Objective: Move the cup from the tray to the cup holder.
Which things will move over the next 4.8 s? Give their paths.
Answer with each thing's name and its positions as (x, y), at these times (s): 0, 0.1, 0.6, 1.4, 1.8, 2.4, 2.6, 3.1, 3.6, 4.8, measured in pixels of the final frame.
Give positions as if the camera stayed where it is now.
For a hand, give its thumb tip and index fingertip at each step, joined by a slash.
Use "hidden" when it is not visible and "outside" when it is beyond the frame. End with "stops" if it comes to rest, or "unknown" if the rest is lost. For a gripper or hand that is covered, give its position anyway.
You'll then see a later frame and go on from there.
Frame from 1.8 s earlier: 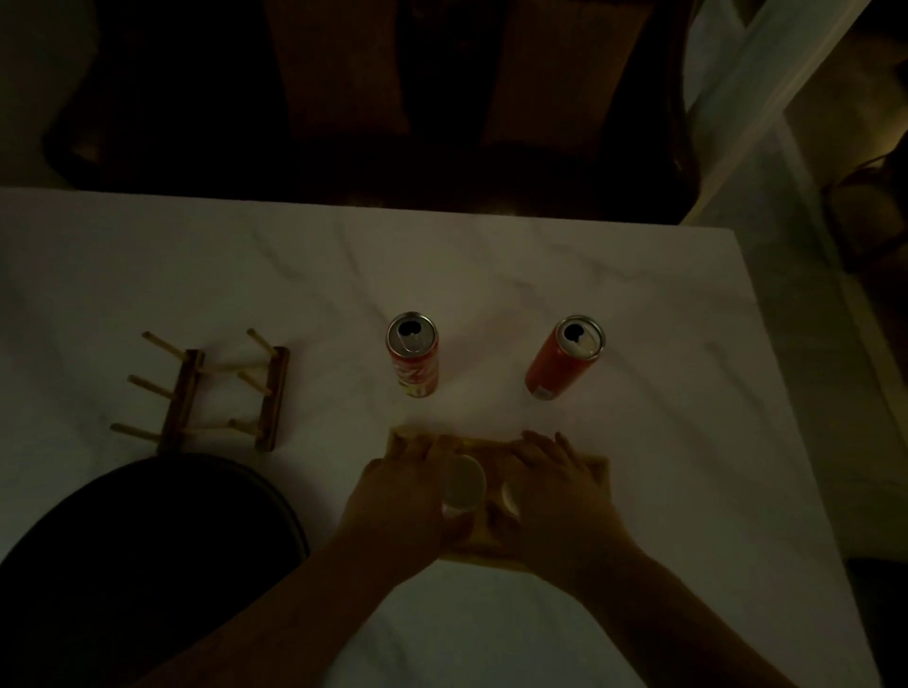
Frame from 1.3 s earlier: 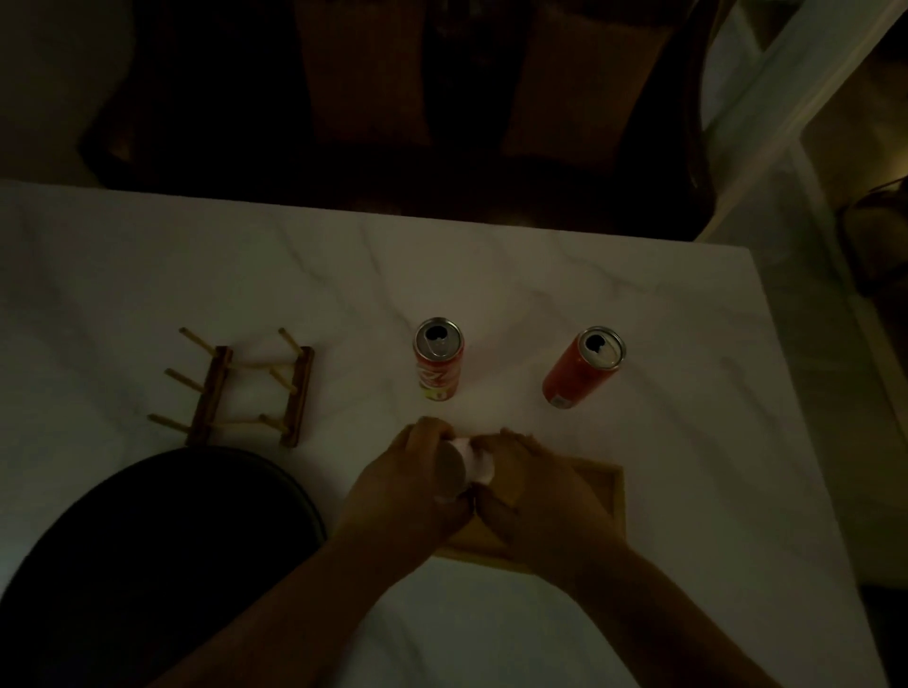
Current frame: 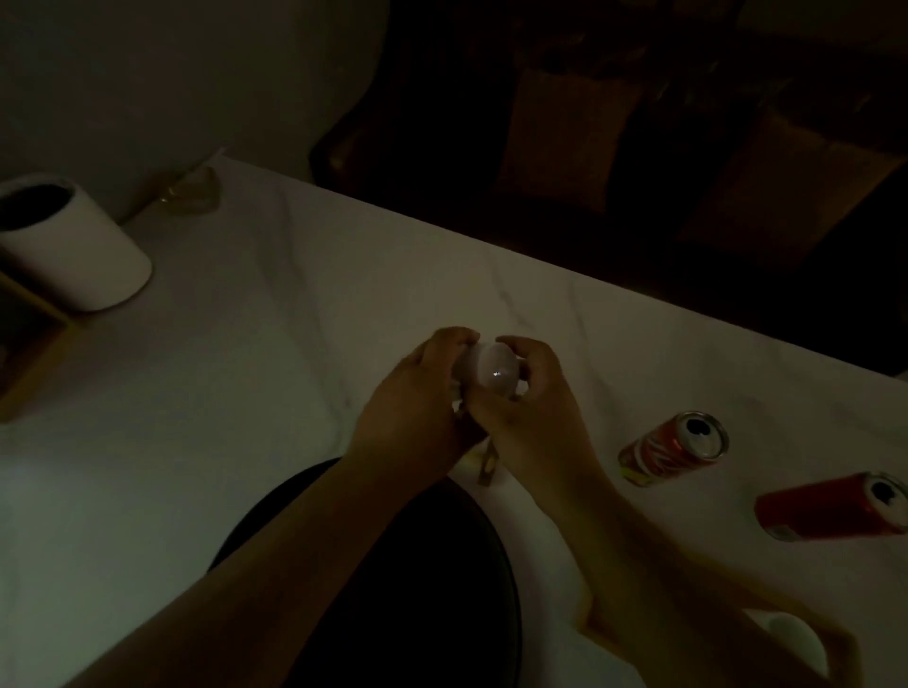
small white cup: (491, 370) (477, 352) (437, 326) (434, 348) (434, 360) stops
small white cup: (789, 643) (789, 643) (789, 643) (789, 643) (789, 643) (789, 643) (789, 643) (789, 643) (786, 642) (667, 514)
left hand: (499, 413)/(475, 335) (483, 383)/(459, 321) (438, 362)/(426, 312) (435, 380)/(416, 324) (465, 433)/(428, 350) (644, 603)/(598, 485) (711, 641)/(660, 518) outside/(776, 603) (795, 671)/(774, 600) (672, 566)/(643, 479)
right hand: (459, 378)/(498, 336) (442, 363)/(482, 324) (409, 330)/(447, 302) (414, 345)/(449, 318) (465, 424)/(499, 362) (679, 624)/(713, 545) (765, 660)/(793, 587) outside/(813, 666) (823, 667)/(784, 654) (639, 500)/(674, 476)

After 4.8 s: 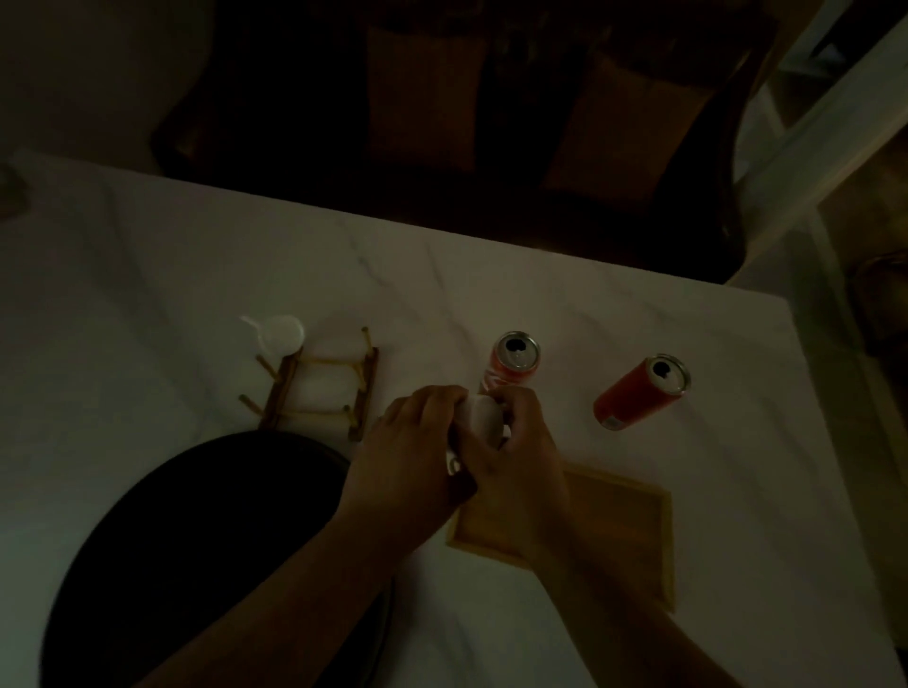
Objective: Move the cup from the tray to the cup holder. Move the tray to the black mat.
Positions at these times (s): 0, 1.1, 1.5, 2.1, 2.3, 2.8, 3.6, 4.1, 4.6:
small white cup: (480, 423) (369, 310) (378, 325) (383, 333) (371, 341) stops
left hand: (484, 465)/(461, 398) (372, 332)/(351, 292) (371, 343)/(360, 307) (379, 357)/(359, 303) (384, 364)/(358, 313) (424, 474)/(381, 379) (554, 547)/(516, 444) (570, 523)/(527, 430) (485, 504)/(450, 455)
right hand: (451, 415)/(486, 390) (343, 319)/(372, 287) (353, 333)/(382, 302) (362, 334)/(397, 303) (374, 350)/(409, 309) (422, 470)/(448, 401) (638, 556)/(673, 487) (690, 538)/(724, 484) (664, 545)/(677, 538)

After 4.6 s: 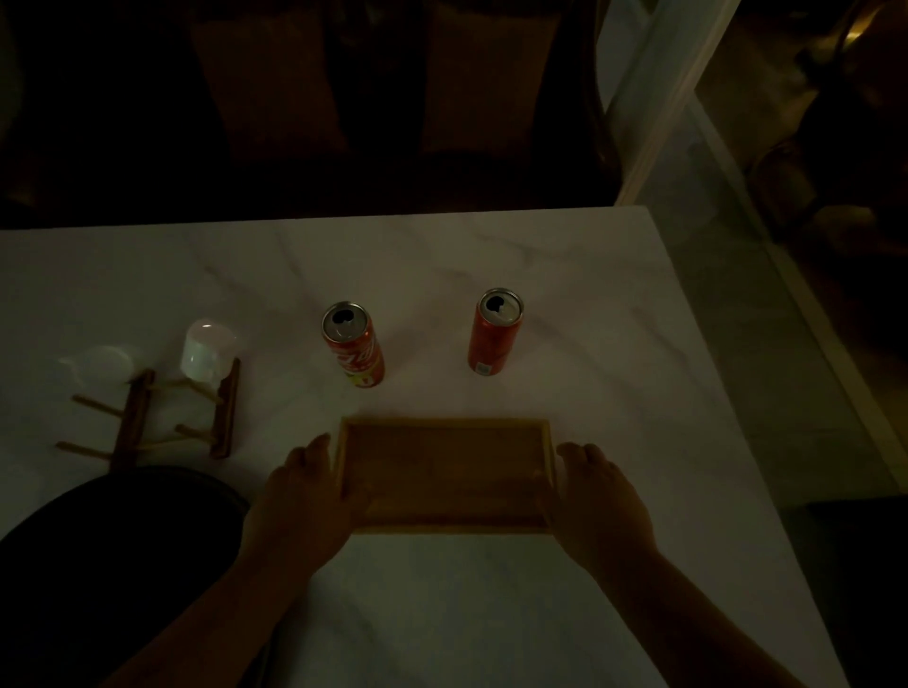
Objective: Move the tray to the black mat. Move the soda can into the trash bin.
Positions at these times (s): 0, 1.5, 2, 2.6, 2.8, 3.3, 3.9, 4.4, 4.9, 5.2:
rectangular wooden tray: (445, 475) (277, 543) (174, 598) (110, 634) (111, 638) (106, 649) stops
left hand: (363, 483)/(324, 445) (134, 566)/(130, 546) outside/(16, 608) outside outside outside (30, 616)/(4, 551) (193, 506)/(157, 430) (317, 416)/(273, 344) (363, 381)/(313, 304)
right hand: (538, 474)/(560, 463) (403, 505)/(396, 485) (307, 569)/(304, 538) (231, 616)/(212, 590) (223, 627)/(213, 593) (225, 638)/(209, 620) (189, 574)/(233, 495) (332, 493)/(373, 404) (459, 426)/(510, 351) (482, 376)/(533, 296)

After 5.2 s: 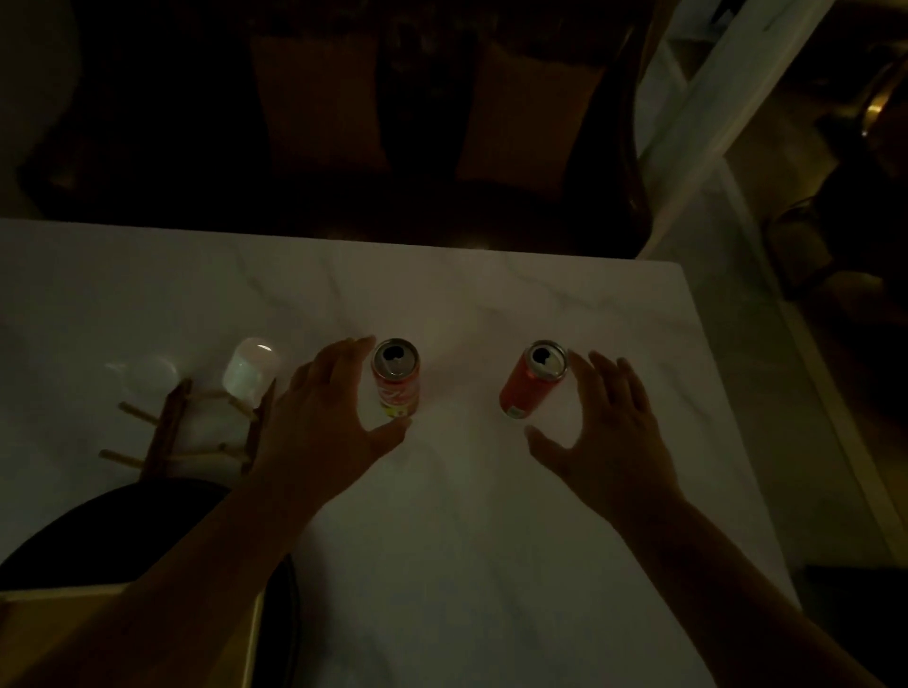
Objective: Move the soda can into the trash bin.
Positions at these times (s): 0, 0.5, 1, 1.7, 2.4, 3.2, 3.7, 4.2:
red and yellow soda can: (397, 377) (396, 374) (372, 389) (113, 558) outside outside outside outside
red soda can: (533, 379) (530, 379) (516, 398) (353, 508) (107, 668) outside outside outside
left hand: (409, 422)/(367, 339) (420, 396)/(387, 328) (393, 401)/(360, 364) (98, 604)/(67, 529) outside outside outside outside
right hand: (526, 429)/(579, 353) (517, 398)/(562, 324) (498, 411)/(524, 351) (294, 559)/(313, 472) outside outside outside outside

